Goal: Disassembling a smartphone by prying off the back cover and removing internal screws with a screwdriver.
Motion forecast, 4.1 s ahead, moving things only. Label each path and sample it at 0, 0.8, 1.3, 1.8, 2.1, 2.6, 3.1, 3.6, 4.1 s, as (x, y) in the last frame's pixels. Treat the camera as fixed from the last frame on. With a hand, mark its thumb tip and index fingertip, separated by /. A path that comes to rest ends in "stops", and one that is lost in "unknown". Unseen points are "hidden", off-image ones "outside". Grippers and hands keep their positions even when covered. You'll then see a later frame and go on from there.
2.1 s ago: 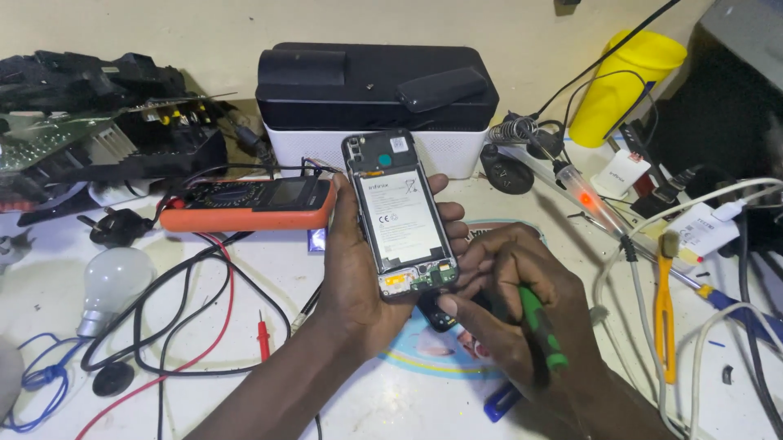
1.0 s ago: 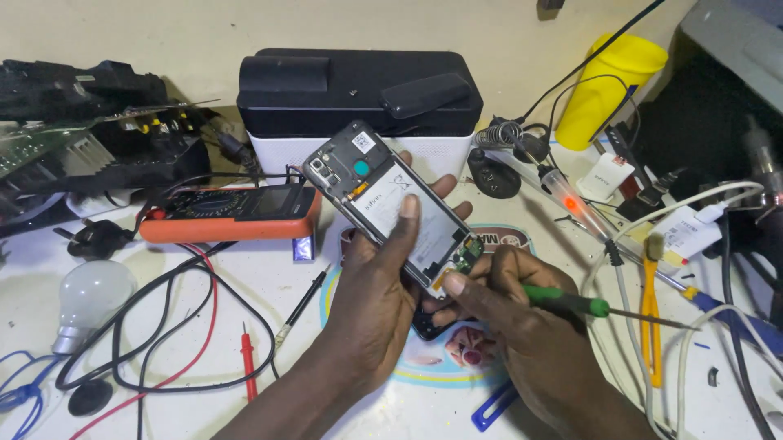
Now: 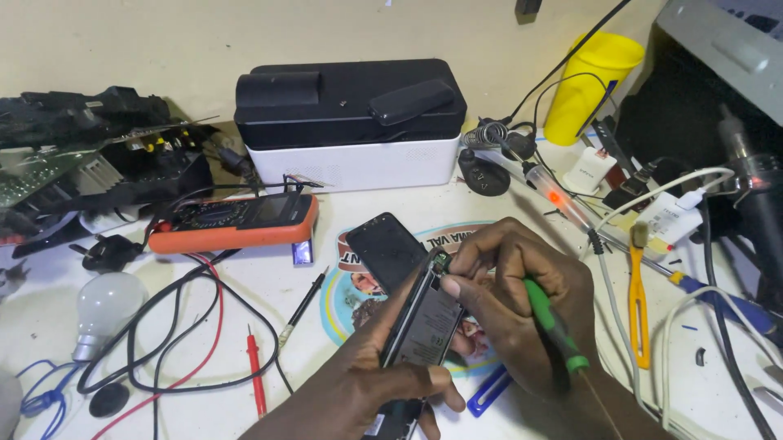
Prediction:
opened smartphone with exposed battery: (418, 348) (421, 339) (421, 343) (420, 343) (418, 343) (344, 289) (310, 249) (314, 252) (325, 251)
green-handled screwdriver: (563, 341) (583, 331) (611, 330) (596, 348) (615, 326) (506, 256) (405, 279) (413, 293) (411, 290)
left hand: (456, 376)/(450, 263) (450, 385)/(444, 255) (447, 342)/(460, 294) (440, 335)/(455, 290) (437, 331)/(459, 295) (287, 242)/(369, 236) (264, 219)/(339, 213) (269, 219)/(348, 219) (288, 223)/(360, 223)
right hand: (450, 279)/(501, 306) (447, 286)/(520, 304) (466, 281)/(533, 308) (464, 277)/(536, 315) (472, 270)/(541, 299) (449, 259)/(476, 303) (428, 298)/(411, 282) (421, 303)/(419, 283) (437, 315)/(410, 301)

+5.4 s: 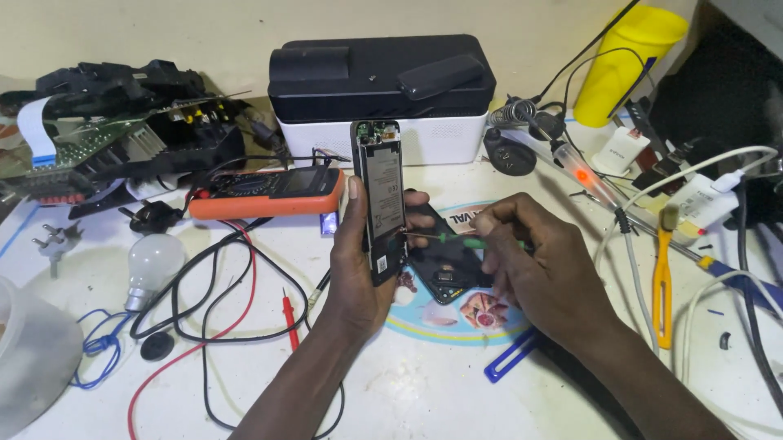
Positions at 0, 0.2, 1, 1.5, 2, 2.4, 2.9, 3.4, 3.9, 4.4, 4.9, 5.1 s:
opened smartphone with exposed battery: (380, 202) (383, 203) (391, 199) (361, 198) (362, 208) (375, 207) (382, 201) (388, 203) stops
green-handled screwdriver: (472, 242) (470, 231) (469, 237) (493, 221) (508, 217) (487, 223) (448, 258) (446, 258) (446, 252) (455, 243) (457, 243) (463, 251)
left hand: (352, 185)/(407, 173) (360, 188)/(416, 189) (372, 190)/(420, 200) (324, 180)/(383, 164) (320, 183)/(394, 179) (329, 180)/(406, 185) (332, 181)/(416, 175) (342, 181)/(423, 176) (350, 187)/(412, 176) stops
right hand: (473, 231)/(474, 229) (472, 240)/(486, 221) (468, 237)/(477, 227) (492, 228)/(499, 219) (502, 219)/(508, 215) (486, 226)/(489, 212) (453, 263)/(456, 243) (453, 264)/(455, 244) (449, 263)/(448, 245) (464, 255)/(465, 236) (466, 255)/(474, 240) (469, 244)/(471, 245)

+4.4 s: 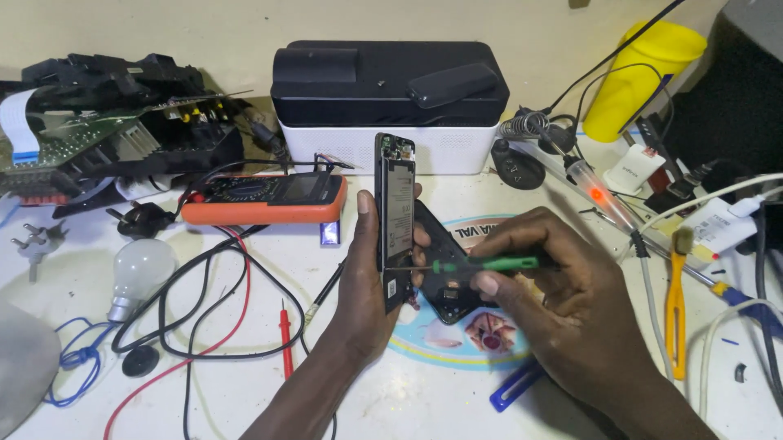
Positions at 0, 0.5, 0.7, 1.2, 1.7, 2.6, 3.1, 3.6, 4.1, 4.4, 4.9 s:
opened smartphone with exposed battery: (396, 220) (393, 219) (396, 220) (379, 216) (382, 222) (394, 221) (380, 215) (371, 215) stops
green-handled screwdriver: (469, 265) (469, 264) (475, 272) (487, 253) (522, 234) (455, 300) (461, 294) (460, 279) (465, 278) (460, 274) (463, 280)
left hand: (360, 201)/(423, 187) (360, 199)/(420, 187) (360, 201)/(420, 188) (338, 194)/(412, 196) (335, 194)/(423, 202) (351, 193)/(439, 202) (344, 195)/(411, 195) (337, 194)/(398, 193) (337, 195)/(392, 194) (335, 196)/(391, 194) (337, 195)/(395, 201)
right hand: (479, 278)/(480, 258) (480, 277)/(488, 261) (483, 266)/(484, 265) (496, 256)/(501, 248) (524, 233)/(528, 230) (449, 308)/(456, 287) (468, 289)/(459, 299) (468, 294)/(469, 272) (478, 275)/(474, 273) (467, 289)/(472, 266) (469, 281)/(476, 270)

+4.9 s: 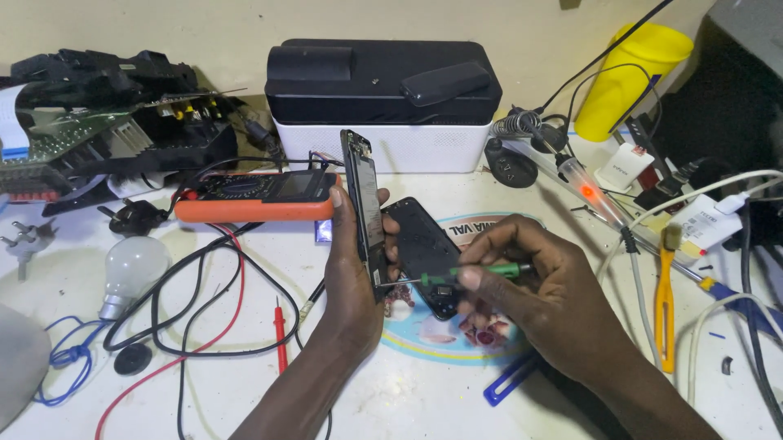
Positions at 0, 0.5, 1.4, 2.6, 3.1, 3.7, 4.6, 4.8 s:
opened smartphone with exposed battery: (365, 213) (358, 212) (386, 218) (372, 206) (373, 208) (366, 209) (370, 213) (379, 215)
green-handled screwdriver: (456, 276) (481, 254) (467, 273) (460, 276) (457, 275) (457, 271) (506, 232) (506, 236)
left hand: (331, 193)/(389, 199) (320, 189)/(387, 195) (346, 189)/(425, 200) (340, 188)/(400, 180) (344, 187)/(393, 183) (334, 186)/(388, 185) (327, 187)/(401, 191) (332, 188)/(416, 192)
right hand: (462, 277)/(469, 266) (482, 265)/(498, 251) (470, 282)/(474, 261) (467, 281)/(459, 280) (457, 286)/(460, 257) (464, 274)/(458, 267) (503, 234)/(502, 231) (503, 233)/(505, 233)

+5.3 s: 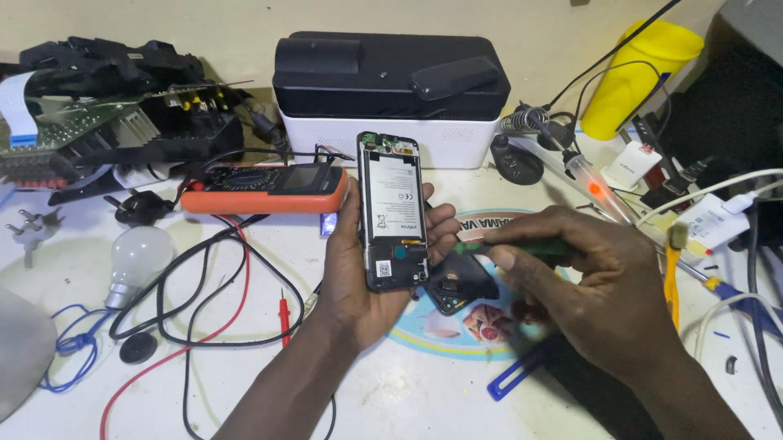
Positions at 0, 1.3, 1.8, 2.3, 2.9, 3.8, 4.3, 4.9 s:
opened smartphone with exposed battery: (393, 211) (381, 203) (381, 203) (382, 205) (377, 205) (393, 214) (394, 206) (402, 205)
green-handled screwdriver: (493, 248) (472, 270) (473, 265) (477, 262) (501, 246) (503, 238) (500, 256) (493, 256)
left hand: (350, 184)/(430, 189) (340, 179)/(407, 180) (342, 178)/(408, 181) (341, 180)/(409, 182) (334, 180)/(408, 181) (352, 184)/(427, 194) (345, 179)/(430, 187) (354, 181)/(439, 191)
right hand: (500, 260)/(497, 242) (474, 282)/(467, 258) (473, 278)/(476, 257) (478, 271)/(489, 251) (505, 257)/(516, 239) (503, 242)/(513, 227) (494, 250)/(503, 245) (483, 256)/(491, 245)

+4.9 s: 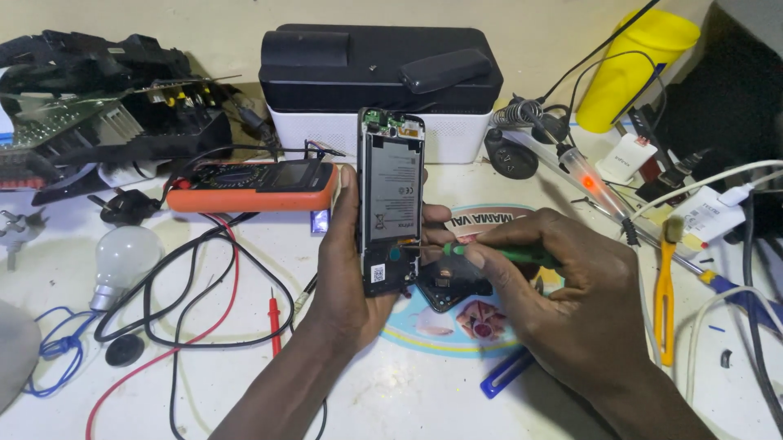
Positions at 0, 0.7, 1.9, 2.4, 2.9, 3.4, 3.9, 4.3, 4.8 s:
green-handled screwdriver: (483, 252) (475, 252) (483, 245) (512, 227) (518, 223) (516, 227) (502, 231) (474, 262) (523, 251)
left hand: (342, 176)/(429, 185) (362, 183)/(431, 213) (354, 184)/(418, 188) (332, 176)/(414, 185) (338, 183)/(416, 188) (338, 183)/(416, 188) (349, 180)/(422, 190) (356, 178)/(438, 186) (341, 178)/(432, 180)
right hand: (473, 252)/(482, 240) (488, 243)/(484, 249) (482, 258)/(489, 239) (509, 231)/(519, 223) (513, 227)/(523, 224) (514, 228)/(524, 225) (503, 231)/(504, 218) (473, 258)/(475, 250) (522, 233)/(533, 241)

